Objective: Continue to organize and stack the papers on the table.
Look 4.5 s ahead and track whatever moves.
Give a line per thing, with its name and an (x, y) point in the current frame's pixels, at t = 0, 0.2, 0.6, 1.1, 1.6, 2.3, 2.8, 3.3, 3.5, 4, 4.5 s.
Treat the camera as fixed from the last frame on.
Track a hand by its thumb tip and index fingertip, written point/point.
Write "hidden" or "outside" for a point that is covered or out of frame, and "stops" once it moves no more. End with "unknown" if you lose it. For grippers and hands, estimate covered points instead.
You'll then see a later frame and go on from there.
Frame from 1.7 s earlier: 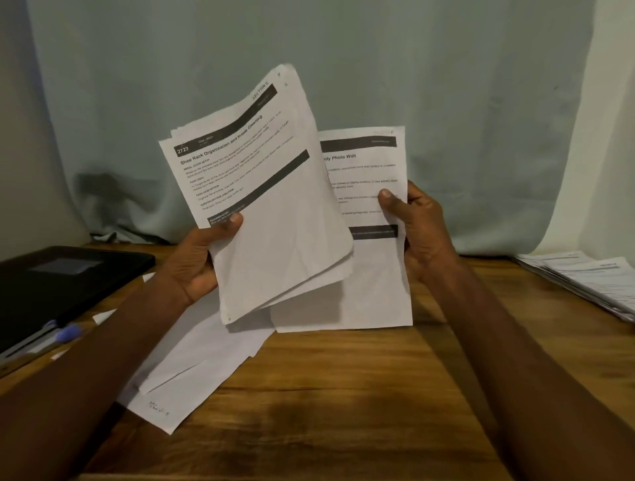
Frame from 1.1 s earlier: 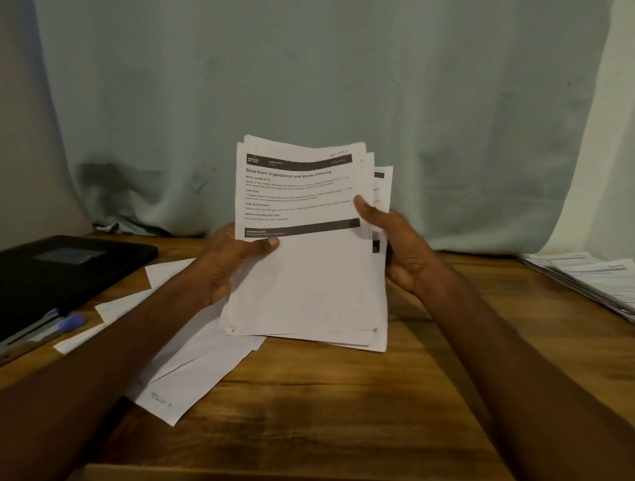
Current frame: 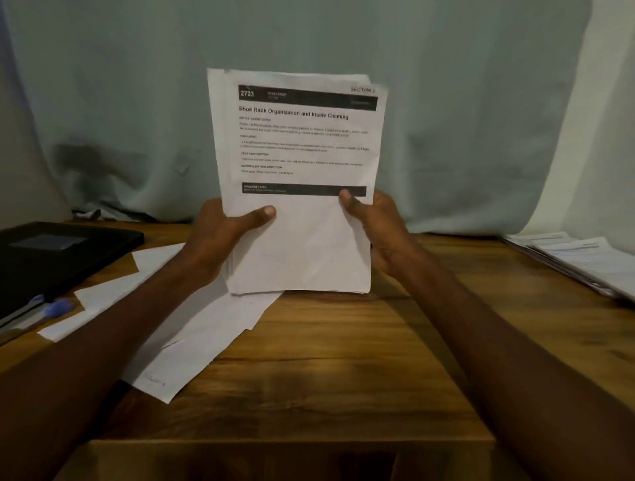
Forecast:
stack of printed papers: (300, 186) (270, 173) (142, 184) (177, 176) (191, 172) (195, 155) (194, 154) (172, 158) (174, 152) (272, 205) (273, 207)
printed sheet with grey header: (196, 312) (196, 312) (205, 293) (281, 272) (274, 274) (328, 184) (330, 184) (313, 232) (311, 255) (368, 274) (368, 274)
left hand: (274, 209)/(266, 193) (243, 194)/(232, 183) (145, 200)/(128, 205) (174, 201)/(171, 193) (186, 198)/(188, 193) (187, 186)/(193, 168) (186, 188)/(187, 169) (173, 185)/(172, 172) (170, 183)/(176, 168) (243, 216)/(242, 200) (242, 216)/(241, 202)
right hand: (341, 194)/(339, 188) (335, 179)/(316, 192) (257, 286)/(247, 283) (299, 274)/(308, 265) (293, 287)/(298, 269) (368, 185)/(366, 185) (373, 184)/(369, 185) (322, 241)/(317, 236) (306, 263)/(311, 264) (334, 202)/(330, 205) (342, 199)/(348, 205)

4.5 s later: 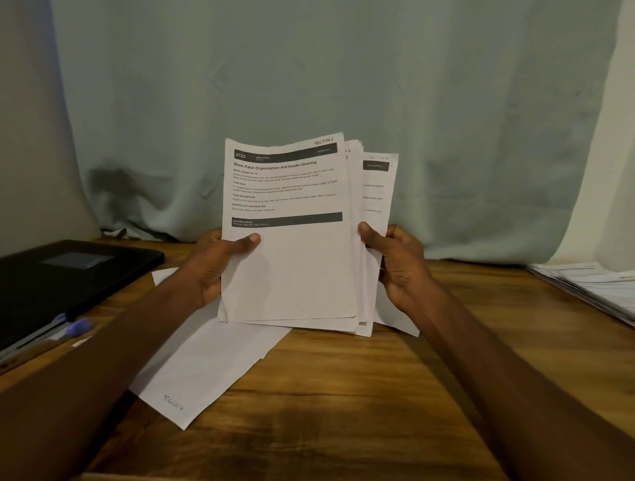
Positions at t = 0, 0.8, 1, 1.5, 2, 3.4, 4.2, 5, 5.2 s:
stack of printed papers: (291, 233) (285, 228) (284, 227) (268, 210) (265, 207) (283, 216) stops
printed sheet with dark bands: (375, 243) (373, 244) (372, 245) (399, 231) (459, 300) (469, 302) stops
left hand: (260, 241)/(259, 226) (255, 238)/(252, 222) (254, 237)/(251, 220) (242, 229)/(238, 211) (241, 230)/(240, 211) (243, 233)/(237, 217) (237, 230)/(227, 215) (241, 229)/(234, 209) (242, 229)/(234, 209)
right hand: (359, 227)/(365, 232) (366, 226)/(370, 222) (367, 234)/(403, 199) (434, 227)/(425, 201) (381, 296)/(378, 288) (357, 213)/(366, 208) (360, 226)/(404, 192) (369, 210)/(363, 210) (357, 223)/(354, 219)

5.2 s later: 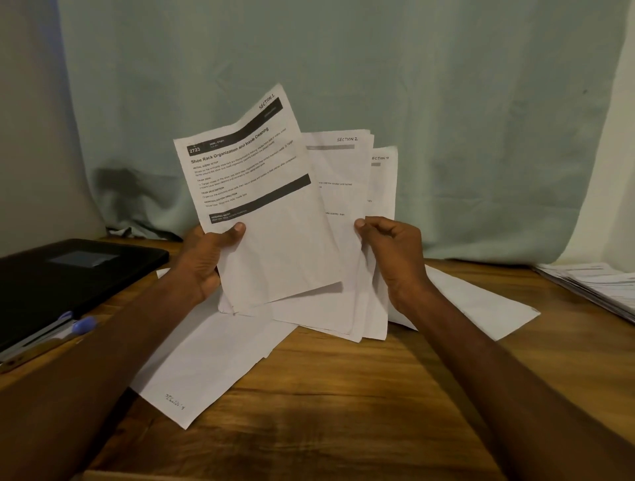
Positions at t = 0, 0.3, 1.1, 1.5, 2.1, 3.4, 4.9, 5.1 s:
stack of printed papers: (286, 218) (302, 224) (303, 221) (294, 226) (290, 243) (274, 208) (278, 214) (280, 218)
printed sheet with dark bands: (474, 303) (474, 303) (474, 303) (474, 303) (471, 301) (383, 225) (372, 245) (374, 245)
left hand: (246, 228)/(238, 208) (260, 238)/(256, 219) (265, 238)/(264, 220) (264, 246)/(264, 227) (267, 251)/(261, 229) (250, 233)/(250, 210) (253, 234)/(253, 211) (262, 237)/(255, 213)
right hand: (361, 222)/(359, 218) (361, 221)/(367, 226) (361, 215)/(369, 208) (388, 216)/(393, 199) (381, 299)/(404, 289) (414, 209)/(422, 199) (382, 235)/(384, 222) (384, 234)/(384, 221)

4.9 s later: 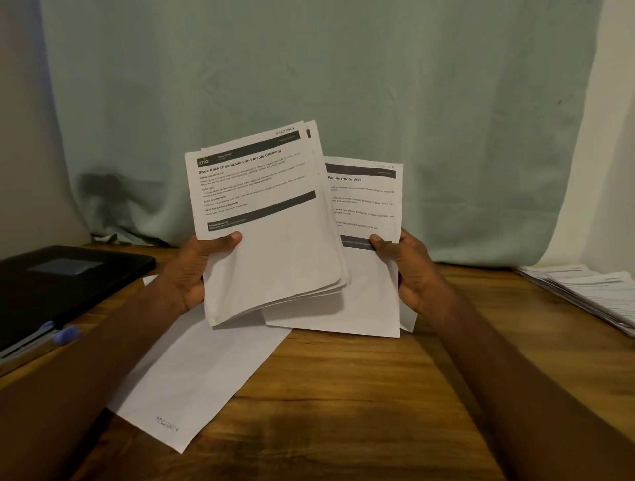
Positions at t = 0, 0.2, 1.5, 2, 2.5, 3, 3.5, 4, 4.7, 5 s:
stack of printed papers: (266, 220) (268, 224) (280, 237) (285, 240) (282, 233) (289, 237) (309, 239) (391, 243) (412, 248) (419, 242)
printed sheet with dark bands: (359, 250) (361, 250) (366, 255) (366, 257) (365, 264) (373, 270) hidden hidden hidden hidden
left hand: (240, 240)/(241, 217) (249, 243)/(243, 219) (254, 251)/(254, 228) (254, 251)/(258, 229) (254, 249)/(258, 227) (260, 253)/(262, 231) (279, 242)/(275, 216) (347, 267)/(338, 237) (376, 286)/(355, 268) (384, 293)/(353, 271)
right hand: (369, 240)/(371, 227) (371, 239)/(371, 226) (363, 230)/(347, 227) (345, 243)/(343, 222) (360, 221)/(360, 212) (347, 237)/(354, 234) (342, 234)/(345, 219) (428, 260)/(427, 231) (439, 301)/(453, 281) (446, 303)/(455, 285)

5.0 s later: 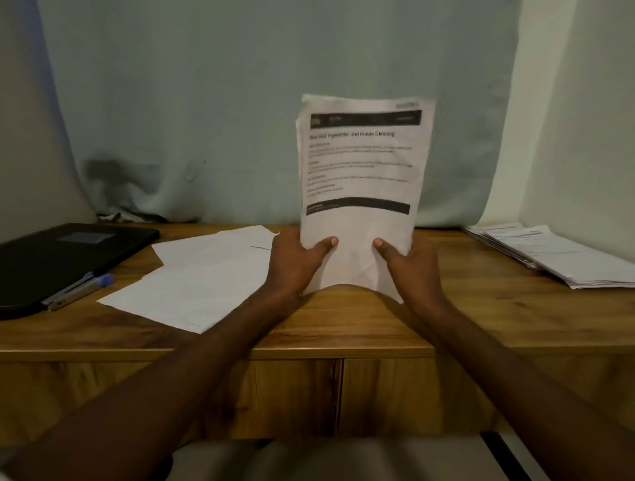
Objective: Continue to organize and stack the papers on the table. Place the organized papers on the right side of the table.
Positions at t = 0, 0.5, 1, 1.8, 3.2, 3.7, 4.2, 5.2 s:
stack of printed papers: (359, 198) (361, 195) (367, 201) (466, 208) (624, 258) (447, 220) stops
printed sheet with handwritten note on back: (189, 291) (189, 291) (189, 291) (189, 291) (189, 291) (189, 291) (189, 291) (219, 279)
left hand: (334, 235)/(315, 223) (333, 250)/(311, 232) (332, 259)/(309, 245) (433, 283)/(433, 283) (543, 263)/(544, 275) (537, 267)/(544, 267) (415, 262)/(415, 236) (236, 248)/(204, 234)
right hand: (377, 240)/(387, 229) (372, 266)/(391, 252) (366, 287)/(384, 266) (499, 258)/(510, 254) outside outside (462, 257)/(463, 250) (273, 251)/(274, 250)

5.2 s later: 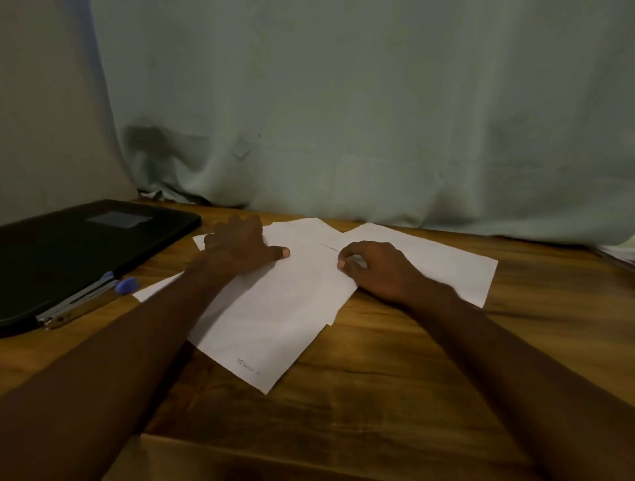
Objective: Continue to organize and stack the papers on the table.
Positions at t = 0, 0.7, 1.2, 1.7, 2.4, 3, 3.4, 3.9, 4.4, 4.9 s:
printed sheet with handwritten note on back: (273, 303) (282, 252) (355, 189) (312, 198) (344, 229) (419, 265) (476, 287) stops
printed sheet with light text: hidden (281, 286) (281, 286) (281, 286) (281, 286) (281, 286) (289, 271) (309, 263) (382, 234) (370, 192)
left hand: (292, 251)/(253, 227) (249, 192)/(258, 196) (275, 202)/(281, 186) (259, 189)/(265, 189) (287, 213)/(293, 205) (289, 241)/(274, 239) (291, 265)/(259, 229) (268, 207)/(273, 207) (311, 210)/(318, 194) (297, 208)/(293, 205)
right hand: (340, 260)/(339, 258) (352, 213)/(344, 231) (412, 180)/(412, 160) (386, 211)/(376, 205) (379, 218)/(380, 209) (444, 242)/(455, 222) (385, 245)/(389, 234) (337, 236)/(332, 239) (377, 205)/(377, 201) (406, 188)/(406, 172)

